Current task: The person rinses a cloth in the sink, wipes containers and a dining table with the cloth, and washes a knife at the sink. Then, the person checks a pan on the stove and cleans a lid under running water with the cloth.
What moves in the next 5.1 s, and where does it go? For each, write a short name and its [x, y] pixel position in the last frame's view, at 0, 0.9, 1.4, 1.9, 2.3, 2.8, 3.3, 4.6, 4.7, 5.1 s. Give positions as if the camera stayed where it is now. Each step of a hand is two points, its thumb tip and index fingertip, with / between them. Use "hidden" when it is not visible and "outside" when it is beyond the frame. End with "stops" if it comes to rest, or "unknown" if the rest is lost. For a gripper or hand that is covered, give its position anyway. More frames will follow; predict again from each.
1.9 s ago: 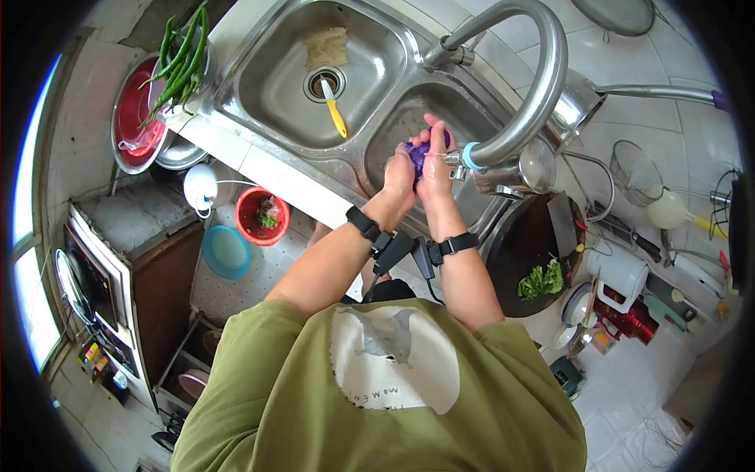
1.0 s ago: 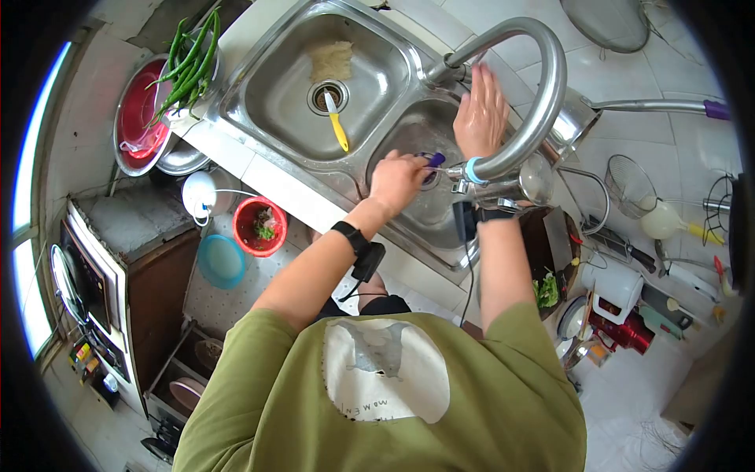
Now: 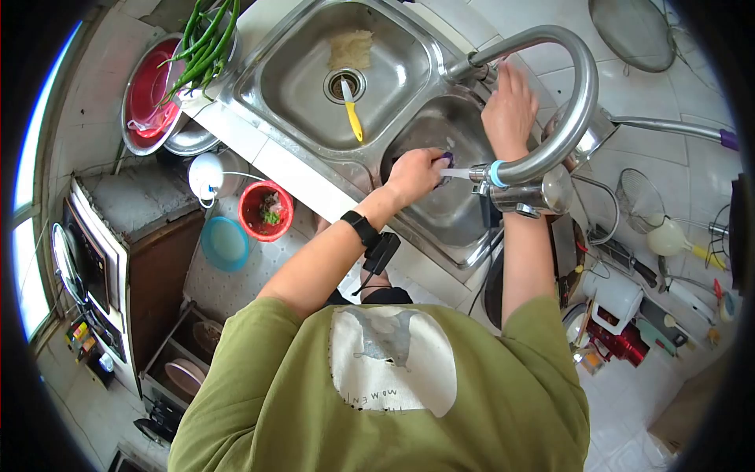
purple cloth: [444, 166] [446, 173] [429, 159] [425, 166] [443, 215] [425, 268] [265, 136] [237, 230] [237, 230] hidden
left hand: [447, 160]/[440, 161] [448, 162]/[445, 161] [419, 136]/[432, 142] [413, 154]/[423, 165] [445, 195]/[437, 200] [400, 294]/[411, 291] [267, 168]/[279, 147] [215, 397]/[205, 390] [218, 411]/[208, 405] [223, 441]/[215, 436]
right hand: [502, 94]/[503, 62] [493, 90]/[499, 88] [431, 145]/[433, 133] [427, 150]/[410, 149] [453, 188]/[434, 179] [465, 215]/[460, 207] [331, 120]/[336, 109] [205, 308]/[201, 312] [198, 343]/[195, 346] [208, 421]/[210, 423]

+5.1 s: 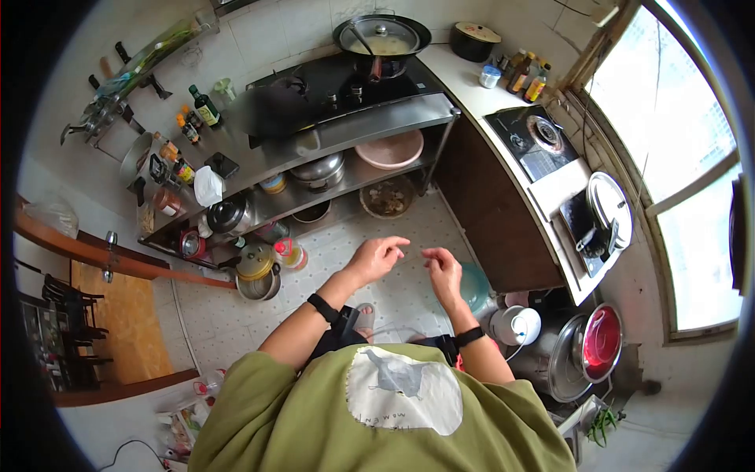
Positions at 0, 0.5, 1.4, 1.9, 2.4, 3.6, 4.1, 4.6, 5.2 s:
glass pan lid: [380, 37] [380, 37] [374, 34] [373, 38] [379, 32] [515, 95] [543, 160] stops
long metal spatula: [362, 41] [362, 41] [362, 41] [362, 43] [357, 46] [346, 50] stops
left hand: [394, 253]/[408, 243] [377, 143]/[382, 137] [361, 59]/[363, 61] [356, 45]/[345, 36] [363, 40]/[350, 29] [371, 138]/[375, 129] [430, 175]/[431, 163] [471, 225]/[475, 222] [521, 389]/[525, 385]
right hand: [434, 260]/[426, 255] [413, 123]/[406, 121] [378, 22]/[382, 20] [372, 28]/[385, 27] [376, 19]/[392, 19] [513, 81]/[524, 86] [548, 150]/[555, 158] [522, 275]/[504, 279] outside

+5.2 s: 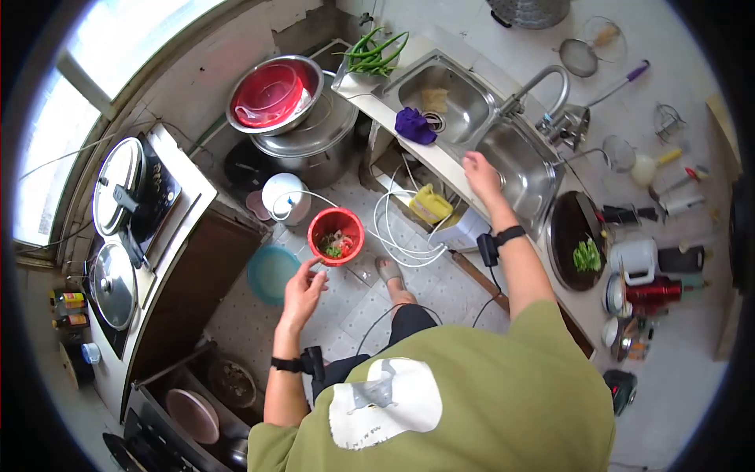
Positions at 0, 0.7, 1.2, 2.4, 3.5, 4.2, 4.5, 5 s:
purple cloth: [414, 125] [312, 183] [97, 301] [103, 284] [314, 34] [507, 157] [514, 167] [512, 167]
glass pan lid: [113, 286] [113, 286] [113, 286] [109, 289] [277, 63] [498, 158] [506, 166] [508, 167]
left hand: [323, 272]/[320, 258] [276, 279]/[273, 269] [183, 366]/[180, 358] [177, 382]/[174, 375] [273, 307]/[276, 292] [401, 226]/[403, 217] [432, 191]/[434, 185] [499, 159]/[499, 155]
right hand: [465, 159]/[468, 155] [301, 169]/[301, 173] [93, 302]/[92, 295] [98, 290]/[96, 273] [320, 14]/[318, 20] [507, 151]/[513, 155] [516, 162]/[522, 165] [516, 160]/[519, 162]

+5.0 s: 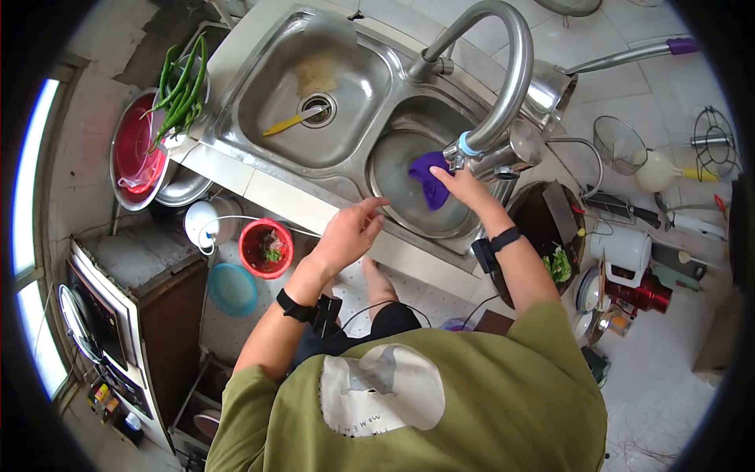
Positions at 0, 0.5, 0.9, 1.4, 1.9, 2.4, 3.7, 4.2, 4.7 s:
purple cloth: [431, 176] [427, 167] [427, 167] [406, 188] [422, 181] [436, 176] [425, 180] [409, 161] [456, 190]
curved steel faucet spout: [520, 47] [520, 47] [520, 47] [520, 47] [523, 54] [540, 59] stops
left hand: [379, 219]/[385, 202] [391, 221]/[394, 205] [379, 226]/[383, 208] [361, 230]/[367, 212] [523, 189]/[487, 108] [444, 156]/[424, 103] [377, 214]/[368, 185] [386, 212]/[378, 184] [393, 210]/[389, 186]
right hand: [437, 165]/[446, 161] [457, 80]/[446, 53] [447, 120]/[444, 100] [415, 200]/[408, 181] [439, 204]/[437, 185] [430, 176]/[435, 156] [421, 206]/[421, 182] [392, 176]/[388, 159] [456, 184]/[459, 178]

